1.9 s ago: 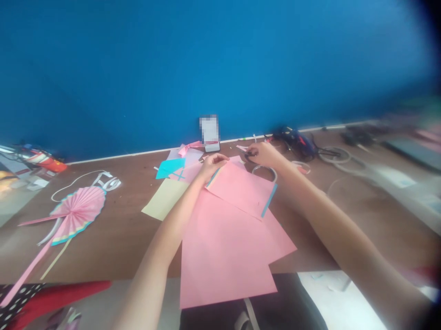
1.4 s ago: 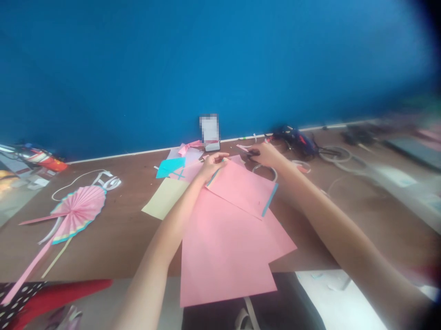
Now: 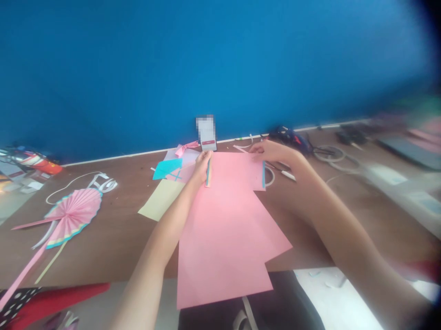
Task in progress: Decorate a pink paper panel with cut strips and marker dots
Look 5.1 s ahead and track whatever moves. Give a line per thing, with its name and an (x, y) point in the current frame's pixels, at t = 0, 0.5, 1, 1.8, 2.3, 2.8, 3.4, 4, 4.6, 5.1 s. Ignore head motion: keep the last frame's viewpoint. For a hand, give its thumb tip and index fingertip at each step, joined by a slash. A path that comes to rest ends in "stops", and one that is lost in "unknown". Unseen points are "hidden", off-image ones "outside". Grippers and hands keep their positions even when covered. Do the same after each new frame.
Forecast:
pink paper panel with blue and yellow strips: (236, 171) (235, 163) (242, 178) (223, 202) (223, 195) (225, 196) (220, 193) (226, 198) (238, 207) (229, 206)
yellow paper sheet: (161, 199) (161, 199) (161, 199) (161, 199) (161, 199) (161, 199) (161, 199) (161, 199) (172, 201) (171, 200)
left hand: (212, 151)/(211, 154) (204, 149)/(207, 153) (205, 150)/(208, 152) (229, 172)/(232, 169) (223, 164)/(226, 160) (223, 166)/(226, 161) (221, 164)/(225, 161) (218, 167)/(221, 163) (175, 182)/(174, 176) (180, 181)/(173, 177)
right hand: (254, 160)/(250, 157) (255, 154)/(257, 152) (261, 160)/(262, 160) (234, 169)/(232, 170) (233, 167)/(228, 162) (234, 167)/(230, 165) (231, 168)/(227, 165) (232, 171)/(229, 169) (209, 183)/(208, 184) (187, 190)/(189, 184)

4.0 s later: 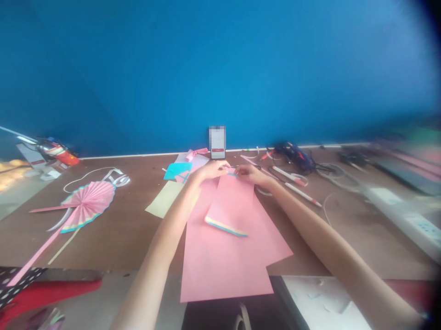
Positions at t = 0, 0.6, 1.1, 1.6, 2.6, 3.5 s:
pink paper panel with blue and yellow strips: (232, 203) (243, 213) (252, 223) stops
yellow paper sheet: (164, 199) (180, 201) (179, 200) (174, 197) (211, 193) (217, 184)
black-handled scissors: hidden (253, 169) (253, 169) (253, 169) (252, 164) (255, 157)
left hand: (227, 173)/(230, 170) (186, 183)/(185, 178) (190, 182)/(184, 178) (190, 179)/(185, 177) (222, 179)/(221, 177) (218, 169)/(217, 168)
right hand: (240, 178)/(236, 176) (217, 187)/(216, 187) (196, 192)/(198, 186) (184, 201)/(183, 185) (251, 173)/(241, 169) (258, 165)/(256, 156)

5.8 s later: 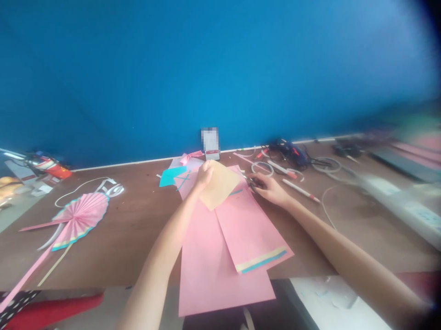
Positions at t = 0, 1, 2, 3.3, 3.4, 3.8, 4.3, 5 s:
right hand: (253, 188)/(247, 179) (253, 188)/(252, 187) (256, 192)/(254, 189) (252, 192)/(250, 189) stops

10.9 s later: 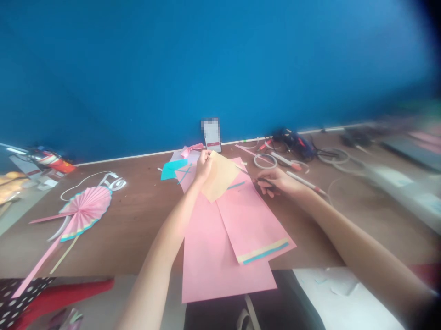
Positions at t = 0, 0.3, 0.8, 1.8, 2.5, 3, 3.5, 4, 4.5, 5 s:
left hand: (214, 154)/(213, 154) (214, 154)/(213, 154) (214, 154)/(212, 154) (214, 155)/(212, 155) (218, 163)/(227, 153) (227, 177)/(240, 170) (230, 174)/(235, 175) (234, 173)/(238, 173) stops

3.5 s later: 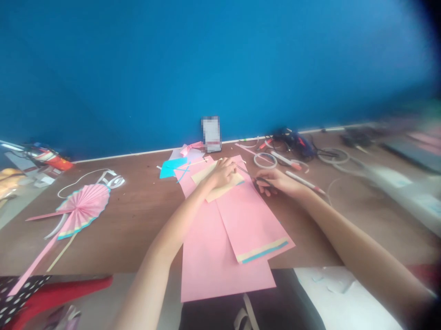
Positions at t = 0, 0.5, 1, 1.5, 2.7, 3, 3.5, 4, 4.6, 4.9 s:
left hand: (230, 173)/(235, 174) (234, 172)/(237, 172) (235, 171)/(237, 173) (235, 171)/(237, 173) (233, 169)/(232, 171) (232, 168)/(230, 171) stops

